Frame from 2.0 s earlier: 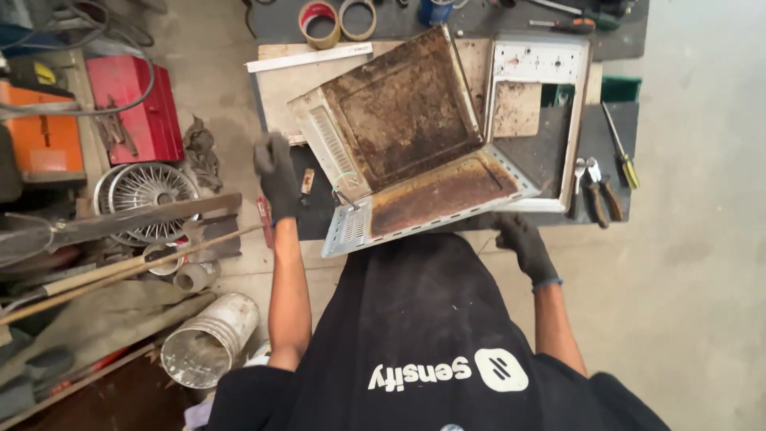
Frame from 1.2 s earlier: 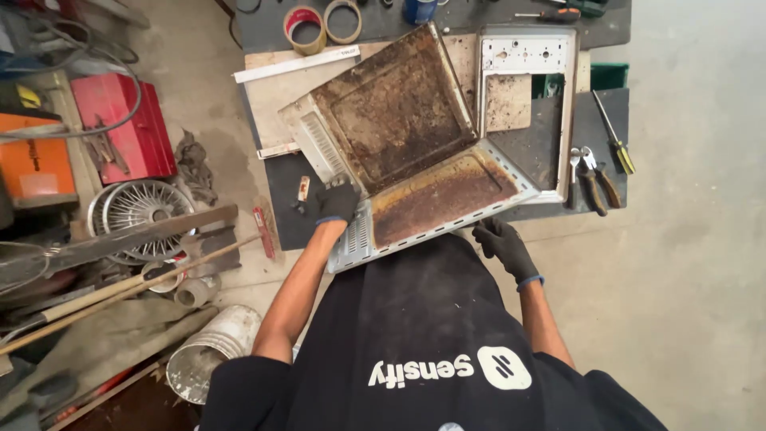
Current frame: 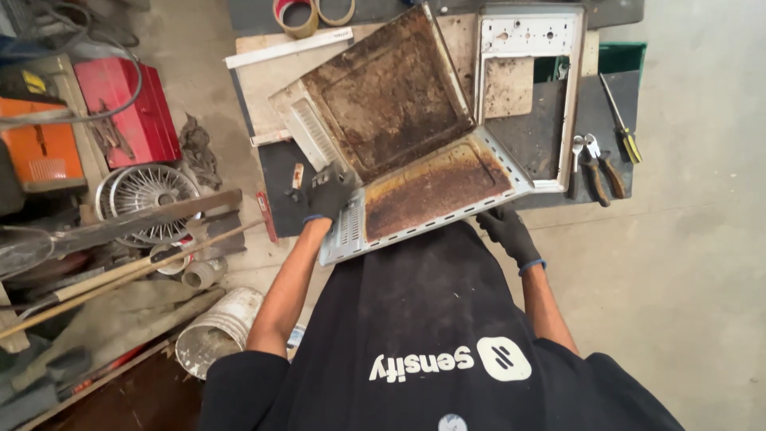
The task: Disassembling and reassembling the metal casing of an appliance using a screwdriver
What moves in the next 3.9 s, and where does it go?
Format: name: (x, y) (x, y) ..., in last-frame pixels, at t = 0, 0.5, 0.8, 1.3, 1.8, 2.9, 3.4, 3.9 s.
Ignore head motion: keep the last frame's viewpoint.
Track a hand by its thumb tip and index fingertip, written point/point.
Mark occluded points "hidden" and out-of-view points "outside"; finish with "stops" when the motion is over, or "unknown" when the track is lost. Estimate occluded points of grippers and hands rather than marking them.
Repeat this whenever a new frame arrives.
folding sheet-metal appliance casing: (401, 150) (405, 151) (403, 149) (402, 155) (403, 155) (412, 145) (416, 128) (422, 130)
left hand: (352, 169)/(341, 170) (357, 176)/(343, 177) (350, 165)/(341, 174) (341, 160)/(330, 138) (340, 147)/(326, 136) (205, 110)/(221, 102) (298, 163)/(272, 122) (310, 173)/(302, 135)
right hand: (478, 214)/(482, 226) (517, 188)/(518, 189) (520, 181)/(519, 178) (516, 165)/(515, 162) (521, 178)/(517, 176) (512, 179)/(515, 168) (507, 142)/(507, 147) (527, 134)/(528, 132)

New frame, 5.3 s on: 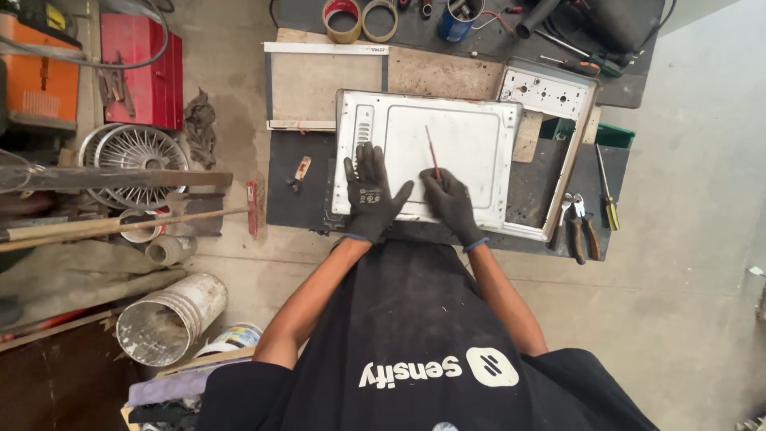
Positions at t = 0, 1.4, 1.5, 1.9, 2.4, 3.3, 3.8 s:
folding sheet-metal appliance casing: (426, 162) (418, 147) (419, 147) (416, 155) (413, 150) (412, 157) (411, 158)
black-handled screwdriver with red shaft: (438, 177) (449, 119) (449, 120) (449, 116) (453, 107) (391, 110) (382, 111)
left hand: (412, 184)/(379, 150) (411, 173)/(382, 139) (411, 173)/(382, 140) (409, 182)/(382, 146) (371, 183)/(340, 150) (339, 178)/(350, 163) (337, 162)/(347, 156)
right hand: (429, 177)/(426, 174) (447, 120)/(447, 96) (446, 121)/(447, 98) (448, 121)/(446, 106) (444, 119)/(453, 91) (395, 102)/(410, 71) (383, 103)/(389, 69)

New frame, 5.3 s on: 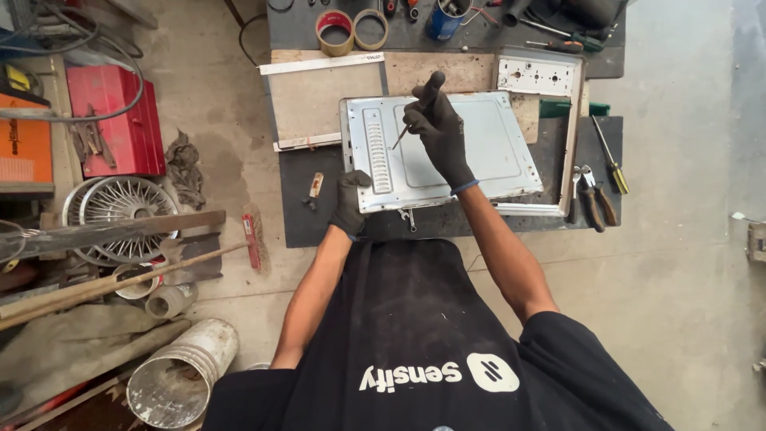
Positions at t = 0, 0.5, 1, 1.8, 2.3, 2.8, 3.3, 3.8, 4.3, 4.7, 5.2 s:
black-handled screwdriver with red shaft: (419, 108) (404, 115) (396, 117) (394, 110) (389, 105) (396, 98) (391, 96) (393, 96) (391, 98) (379, 99) (396, 97)
left hand: (360, 182)/(370, 175) (360, 179)/(363, 177) (361, 179)/(359, 180) (357, 164)/(368, 157) (347, 138)/(359, 132) (398, 127)/(394, 124) (399, 133)/(396, 128) (395, 132)/(389, 125) (397, 136)/(393, 134) (387, 138)/(379, 131) (388, 138)/(379, 131)
right hand: (407, 110)/(414, 92) (392, 115)/(401, 102) (381, 120)/(395, 112) (383, 115)/(394, 105) (389, 111)/(385, 101) (391, 111)/(390, 89) (388, 115)/(391, 91) (390, 116)/(397, 90) (389, 112)/(391, 81) (383, 114)/(382, 117) (381, 120)/(386, 119)

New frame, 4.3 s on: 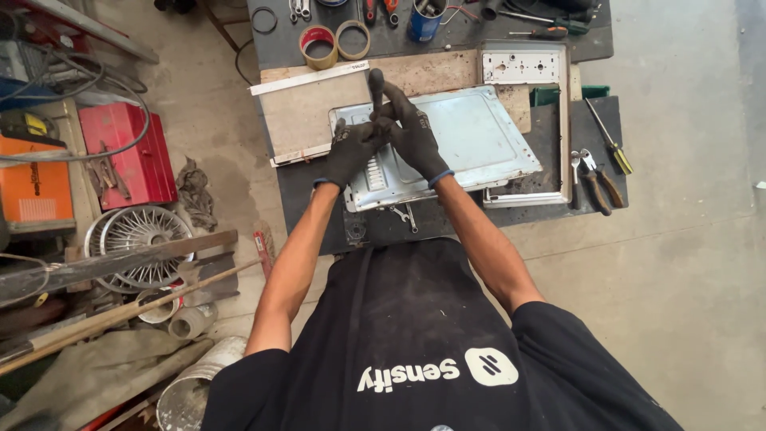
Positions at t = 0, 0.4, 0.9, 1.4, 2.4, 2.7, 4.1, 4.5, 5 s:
black-handled screwdriver with red shaft: (377, 103) (365, 105) (380, 102) (607, 144) hidden hidden (446, 222) (433, 179) (390, 162)
left hand: (387, 139)/(384, 137) (379, 142)/(371, 136) (380, 142)/(371, 136) (380, 148)/(381, 148) (369, 147)/(383, 147) (370, 145)/(385, 145) (355, 169)/(370, 144) (370, 132)/(377, 111) (368, 110)/(375, 101)
right hand: (376, 117)/(374, 86) (370, 120)/(369, 122) (368, 125)/(373, 124) (527, 158)/(540, 138) (398, 199)/(407, 207) (401, 199)/(411, 205) (436, 221)/(434, 217) (433, 188)/(430, 188) (392, 166)/(385, 167)

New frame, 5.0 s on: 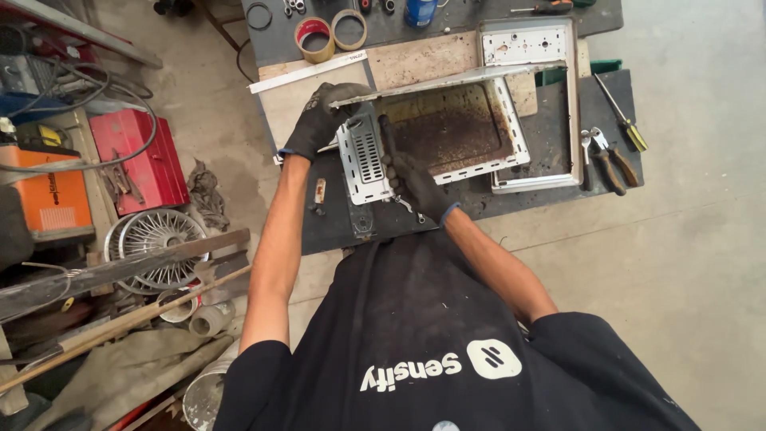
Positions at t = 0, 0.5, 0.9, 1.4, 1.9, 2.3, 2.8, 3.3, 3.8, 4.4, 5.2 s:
black-handled screwdriver with red shaft: (391, 153) (381, 139) (383, 159) (414, 212) (538, 146) (391, 103) (388, 108) (388, 104) (370, 111) (381, 108) (373, 106)
left hand: (364, 102)/(371, 92) (362, 100)/(370, 88) (365, 131)/(371, 108) (354, 168)/(368, 134) (363, 155)/(360, 146) (370, 154)/(381, 155) (367, 159)/(373, 160) stops
right hand: (394, 157)/(387, 159) (382, 149)/(374, 151) (380, 153)/(376, 158) (406, 184)/(408, 198) (481, 179)/(483, 172) (381, 117)/(388, 107) (370, 118)/(387, 115) (372, 118)/(387, 117) (361, 126)/(375, 120) (373, 122)/(378, 113) (373, 117)/(369, 110)

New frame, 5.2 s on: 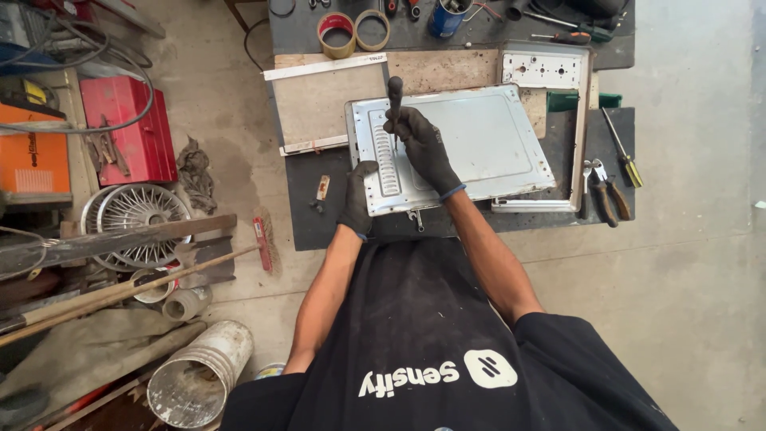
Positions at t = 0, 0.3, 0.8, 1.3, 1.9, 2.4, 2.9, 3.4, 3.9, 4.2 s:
left hand: (382, 164)/(384, 169) (382, 160)/(384, 166) (375, 155)/(383, 152) (407, 114)/(391, 92) (412, 102)/(398, 92) (420, 109)/(393, 100) (416, 106)/(398, 65) (418, 109)/(401, 87) (394, 117)/(391, 94) (348, 146)/(353, 128)
right hand: (393, 124)/(390, 116) (390, 125)/(394, 118) (391, 124)/(396, 120) (395, 129)/(392, 129) (393, 132)/(395, 123) (398, 132)/(399, 135) (395, 141)/(395, 136) (399, 140)/(405, 132) (392, 137)/(403, 132) (386, 135)/(383, 130)

